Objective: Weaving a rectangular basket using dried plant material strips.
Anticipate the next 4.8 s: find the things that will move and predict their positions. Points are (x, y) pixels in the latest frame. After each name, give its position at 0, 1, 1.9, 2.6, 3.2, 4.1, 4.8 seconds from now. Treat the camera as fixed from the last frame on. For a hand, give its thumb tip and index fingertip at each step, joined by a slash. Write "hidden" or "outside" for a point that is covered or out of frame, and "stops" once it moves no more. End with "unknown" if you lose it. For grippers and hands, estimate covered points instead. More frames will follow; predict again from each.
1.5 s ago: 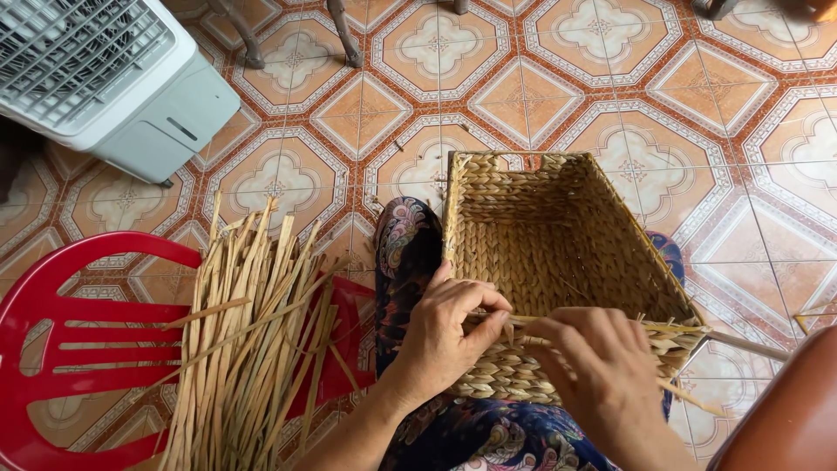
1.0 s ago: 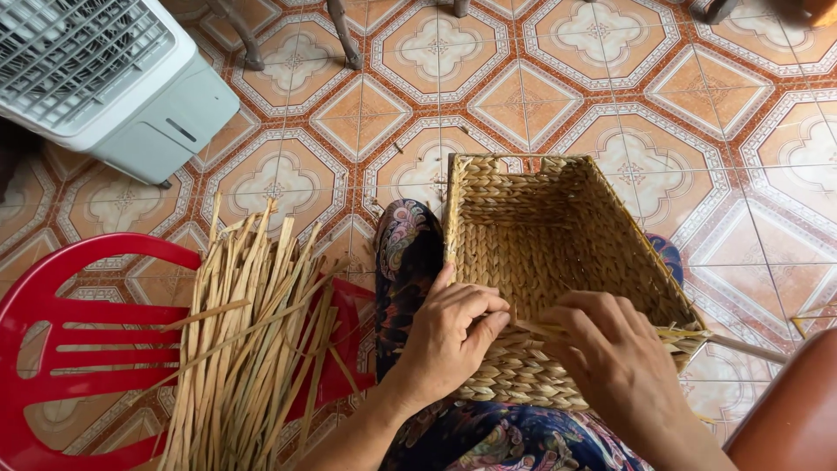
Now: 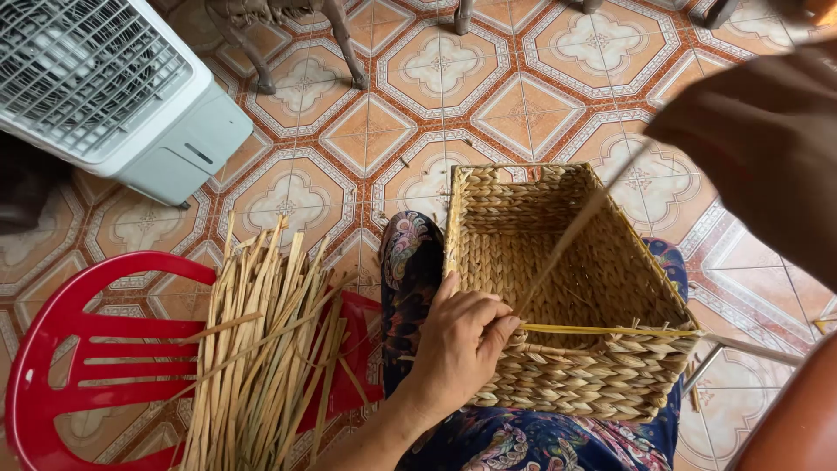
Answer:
rectangular woven basket: (552, 285) (549, 283) (548, 287) (548, 286) (550, 277) (545, 283) (538, 276)
dried plant weaving strip: (585, 217) (544, 232) (515, 240) (504, 250) (512, 273) (568, 397) (663, 361)
right hand: (711, 146)/(683, 136) (544, 195)/(525, 234) (507, 252)/(497, 241) (502, 289)/(495, 294) (526, 328)/(528, 312) (588, 426)/(565, 398) (701, 359)/(655, 347)

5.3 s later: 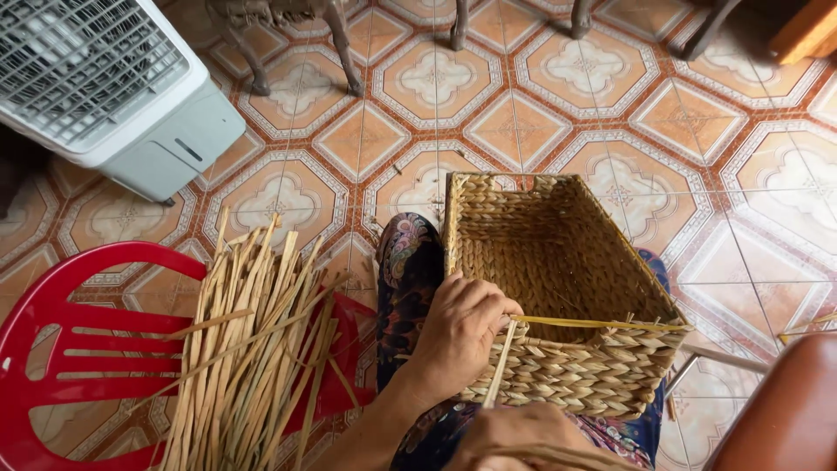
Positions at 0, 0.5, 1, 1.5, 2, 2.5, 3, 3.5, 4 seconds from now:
dried plant weaving strip: (620, 240) (586, 157) (555, 226) (528, 239) (513, 256) (515, 256) (512, 261) (503, 279) (545, 386)
left hand: (501, 317)/(512, 310) (519, 312)/(503, 323) (513, 311)/(505, 312) (512, 314)/(504, 312) (509, 314)/(502, 314) (511, 338)/(500, 325) (506, 342)/(502, 314) (516, 319)/(503, 322) (516, 318)/(500, 320)

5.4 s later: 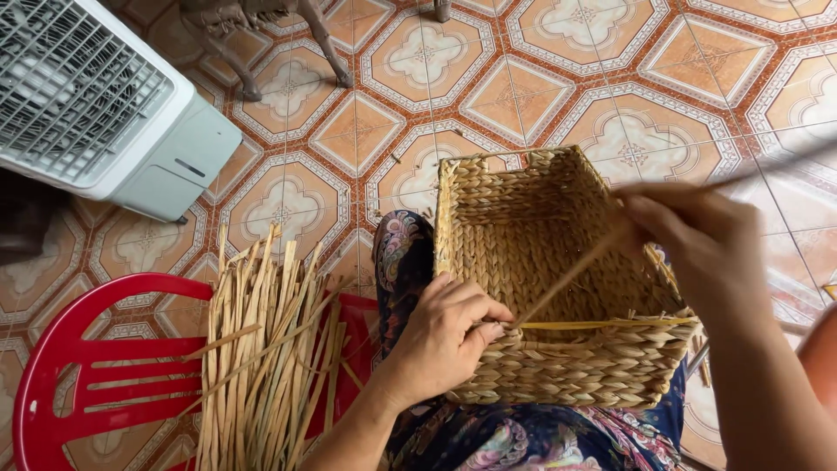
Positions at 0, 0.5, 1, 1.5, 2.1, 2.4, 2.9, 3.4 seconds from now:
dried plant weaving strip: (615, 235) (570, 233) (521, 328) (538, 349) (671, 358) (650, 179) (542, 342) (672, 353)
left hand: (505, 328)/(504, 321) (512, 326)/(513, 314) (497, 323)/(508, 312) (500, 331)/(504, 318) (531, 337)/(528, 316) (526, 315)/(516, 302) (514, 331)/(521, 325) (507, 331)/(519, 318)
right hand: (638, 205)/(624, 202) (622, 193)/(646, 153) (539, 354)/(532, 322) (558, 374)/(558, 359) (701, 413)/(667, 413) (732, 357)/(657, 325) (562, 363)/(555, 356) (763, 416)/(719, 395)

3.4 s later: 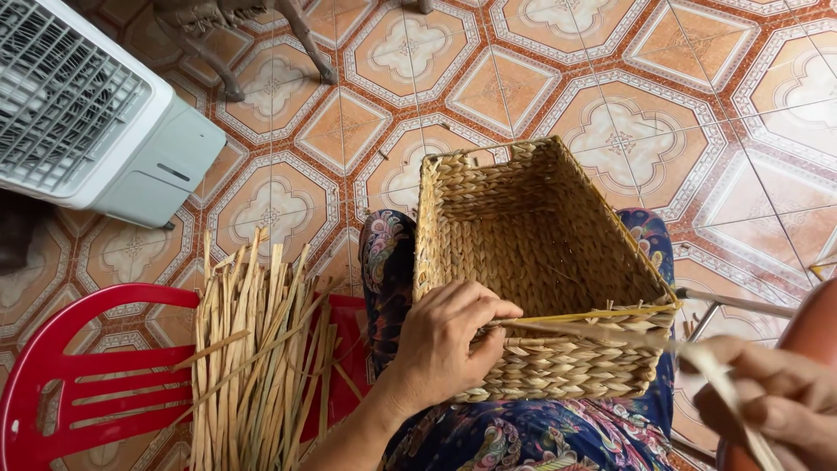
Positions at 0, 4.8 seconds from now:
dried plant weaving strip: (660, 343) (534, 306)
right hand: (751, 402)/(708, 382) (557, 358)/(558, 362)

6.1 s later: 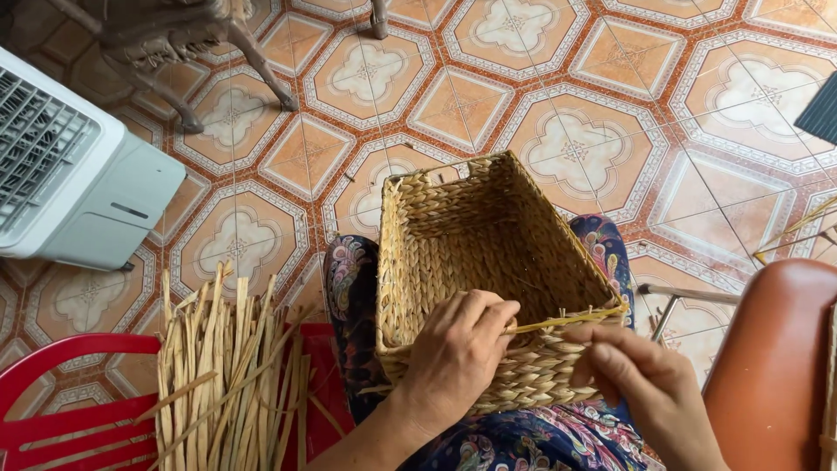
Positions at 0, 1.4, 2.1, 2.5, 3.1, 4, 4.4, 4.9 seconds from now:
dried plant weaving strip: hidden (566, 363) (545, 349) (533, 340) (539, 343) (591, 300) (549, 237) (537, 338)
left hand: (515, 338)/(513, 314) (513, 332)/(513, 315) (528, 323)/(523, 317) (526, 328)/(529, 311) (518, 338)/(526, 320) (522, 339)/(533, 329) (527, 332)/(533, 311) (527, 322)/(530, 309)
right hand: (601, 347)/(572, 330) (617, 400)/(596, 404) (618, 334)/(586, 323) (542, 373)/(551, 337) (550, 367)/(551, 356) (633, 294)/(607, 277) (620, 253)/(585, 217) (565, 370)/(557, 339)

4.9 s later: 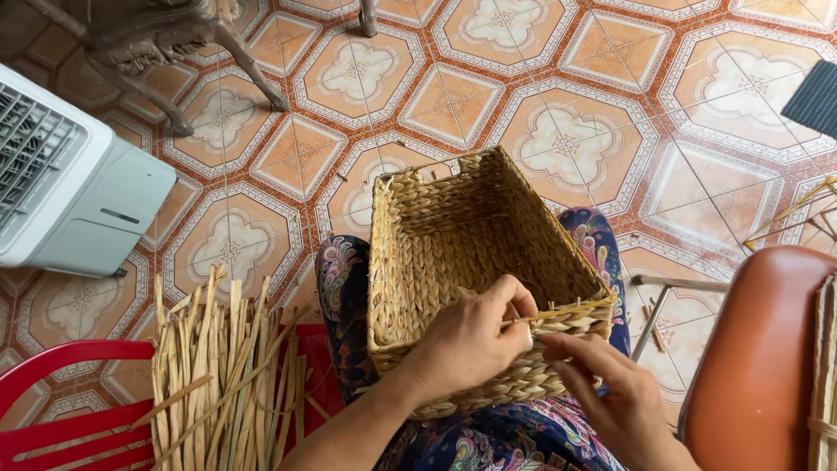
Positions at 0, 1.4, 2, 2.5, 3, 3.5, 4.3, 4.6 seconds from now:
rectangular woven basket: (476, 272) (459, 275) (460, 275) (463, 273) stops
dried plant weaving strip: (528, 335) (565, 367) (532, 234) (552, 276) (515, 300) stops
left hand: (518, 319)/(521, 306) (488, 337)/(499, 314) (510, 322)/(502, 316) (519, 340)/(507, 329) (515, 342)/(501, 319) (516, 346)/(501, 330) (511, 348)/(498, 317) (518, 348)/(504, 332)
right hand: (559, 366)/(549, 335) (586, 380)/(560, 363) (547, 220)/(564, 175) (567, 240)/(557, 230) (518, 288)/(513, 280) (521, 289)/(516, 274) (519, 294)/(512, 284) (521, 292)/(518, 282)

